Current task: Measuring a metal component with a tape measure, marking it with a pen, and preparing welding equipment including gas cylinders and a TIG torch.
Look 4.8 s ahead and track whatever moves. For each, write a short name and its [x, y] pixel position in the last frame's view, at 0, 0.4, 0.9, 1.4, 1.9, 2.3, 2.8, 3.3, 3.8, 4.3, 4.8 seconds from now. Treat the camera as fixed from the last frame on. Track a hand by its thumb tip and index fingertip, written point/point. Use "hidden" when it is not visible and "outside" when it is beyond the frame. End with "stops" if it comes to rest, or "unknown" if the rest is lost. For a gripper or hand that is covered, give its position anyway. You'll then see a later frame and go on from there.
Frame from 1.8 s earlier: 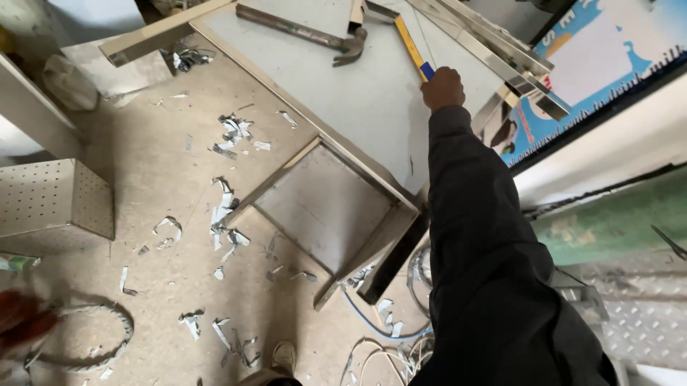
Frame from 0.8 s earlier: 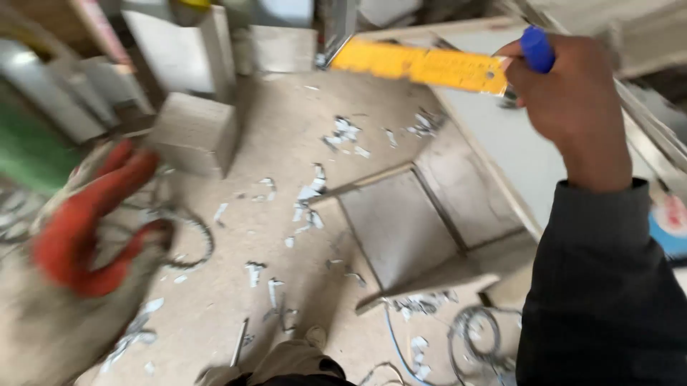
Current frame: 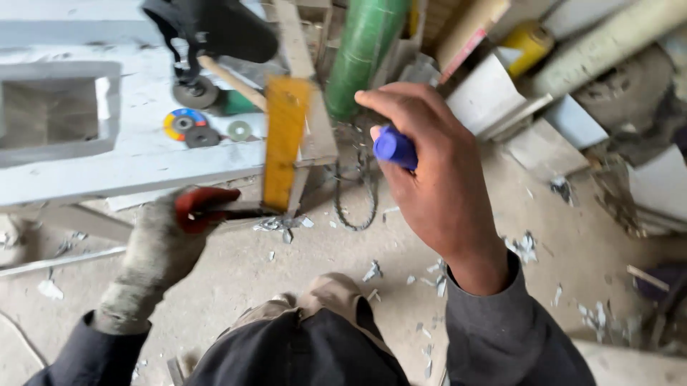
yellow try square: [281, 161] [152, 120] outside outside outside [4, 58] [11, 59] stops
marker pen with blue cap: [395, 149] [177, 114] [57, 88] outside [3, 119] [18, 104] [27, 102] [36, 93] [45, 82] [39, 87] [37, 84]
left hand: [223, 214]/[236, 194] [92, 195]/[102, 167] outside outside outside outside/[2, 49] outside/[10, 50] stops
right hand: [377, 135]/[360, 98] [148, 117]/[150, 97] [13, 64]/[24, 70] outside [29, 100]/[27, 102] [48, 98]/[37, 92] [53, 96]/[44, 95] [39, 89]/[48, 95] [47, 88]/[58, 91] [39, 93]/[52, 94] [35, 87]/[50, 90]

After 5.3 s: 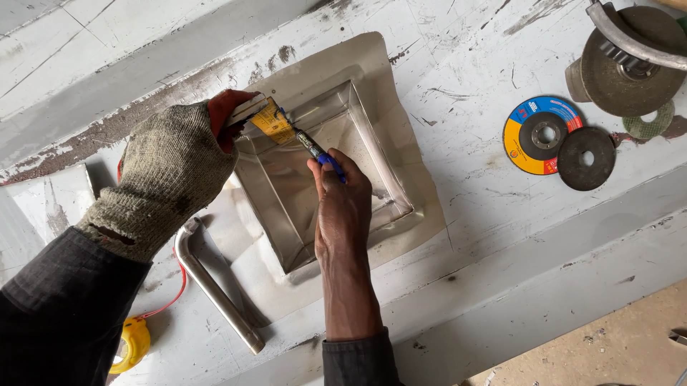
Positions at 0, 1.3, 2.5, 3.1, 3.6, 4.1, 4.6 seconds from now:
yellow try square: [269, 119] [271, 118] [259, 133] outside outside stops
marker pen with blue cap: [315, 149] [322, 147] [391, 159] hidden hidden hidden hidden
left hand: [223, 128]/[254, 99] [225, 127]/[256, 99] [205, 159]/[217, 121] outside unknown
right hand: [329, 165]/[327, 149] [338, 161]/[323, 150] [435, 198]/[429, 180] unknown

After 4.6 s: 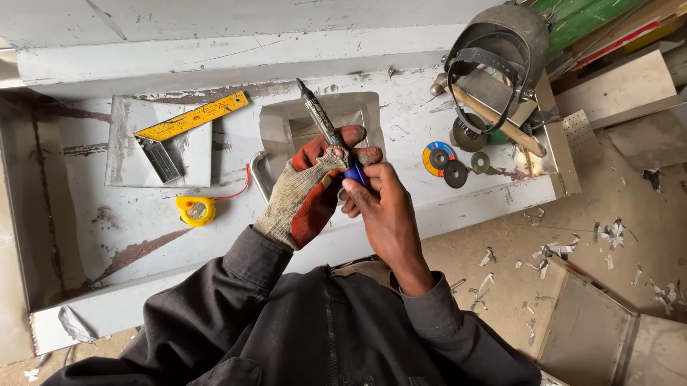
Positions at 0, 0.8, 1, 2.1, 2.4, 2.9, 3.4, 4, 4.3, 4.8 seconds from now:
marker pen with blue cap: [331, 133] [342, 153] [346, 169] [358, 201] [341, 178] [371, 189] [369, 155] [370, 154] [365, 144] [391, 164]
bent steel tube: [258, 177] [258, 177] [258, 177] [258, 177] [258, 177] [254, 176] [346, 183] [368, 183] [348, 162] [330, 152]
left hand: [350, 152]/[358, 162] [328, 179]/[333, 158] [329, 187]/[335, 165] [328, 197]/[334, 196] [287, 141]/[284, 127] [278, 200]/[247, 192] [323, 187]/[325, 176] [344, 172]/[332, 154] [343, 163]/[350, 156] [340, 150]/[332, 145]
right hand: [345, 180]/[351, 185] [402, 164]/[408, 137] [410, 168]/[404, 132] [380, 214]/[383, 212] [358, 201]/[350, 205] [385, 207]/[378, 210] [388, 174]/[389, 164] [379, 168]/[374, 177] [375, 157]/[374, 164] [401, 175]/[397, 182]

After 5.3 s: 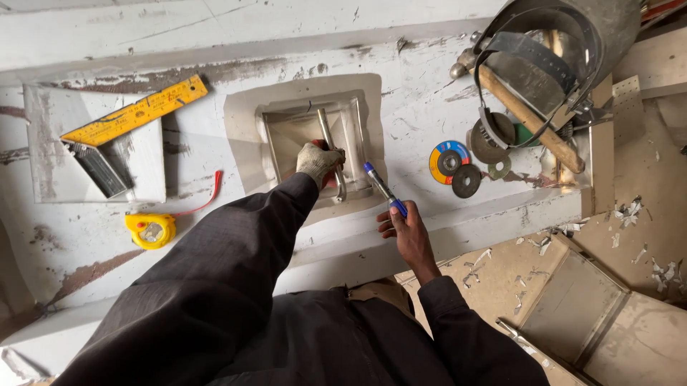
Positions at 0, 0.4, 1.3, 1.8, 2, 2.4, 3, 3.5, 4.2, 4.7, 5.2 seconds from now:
marker pen with blue cap: [384, 189] [386, 189] [384, 188] [383, 185] [383, 184] [386, 185] [359, 163] [417, 165] [338, 202] [169, 196] [142, 223]
bent steel tube: [332, 150] [317, 148] [317, 148] [319, 145] [318, 145] [315, 158] [242, 143] [229, 183] stops
left hand: [345, 156]/[336, 150] [329, 156]/[321, 151] [332, 158]/[323, 153] [333, 156]/[322, 149] [334, 155]/[322, 148] [325, 164]/[320, 166] [252, 161]/[233, 155] [341, 176]/[330, 137] [344, 173]/[357, 174] [184, 182]/[180, 176] [238, 213]/[218, 179]
right hand: [397, 206]/[392, 209] [398, 206]/[393, 208] [395, 205]/[391, 207] [394, 203]/[390, 206] [394, 204]/[390, 206] [393, 200]/[388, 207] [371, 183]/[365, 176] [415, 182]/[407, 181] [343, 222]/[348, 232] [317, 257]/[306, 247] [363, 281]/[353, 270]

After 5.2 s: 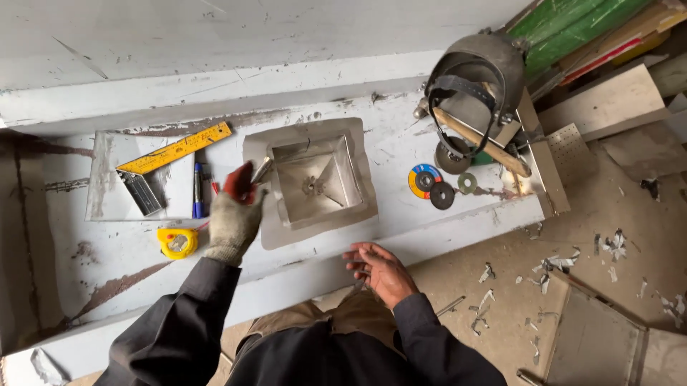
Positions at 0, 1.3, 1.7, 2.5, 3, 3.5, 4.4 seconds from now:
left hand: [265, 185]/[251, 162] outside outside unknown

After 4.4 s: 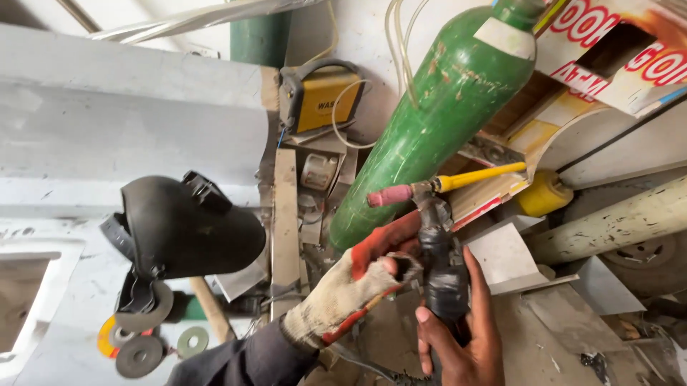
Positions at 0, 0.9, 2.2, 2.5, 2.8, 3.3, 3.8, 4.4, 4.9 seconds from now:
TIG torch with pink nozzle: [435, 231] [365, 196] [359, 212] [366, 221] [366, 221] [362, 215] [364, 220] [360, 224] [345, 203]
left hand: [388, 264]/[432, 211] [360, 225]/[353, 189] [350, 211]/[347, 221] [358, 225]/[350, 217] [371, 229]/[352, 216] [369, 222]/[351, 206] [371, 227]/[353, 215] [366, 236]/[346, 222] [351, 215]/[336, 215]
right hand: [422, 312]/[470, 249] [395, 296]/[401, 281] [390, 289]/[387, 278] [395, 285]/[392, 289] [387, 289]/[387, 289] [386, 287]/[381, 282] [382, 280]/[380, 282] [367, 292]/[368, 289] [361, 283]/[367, 272]

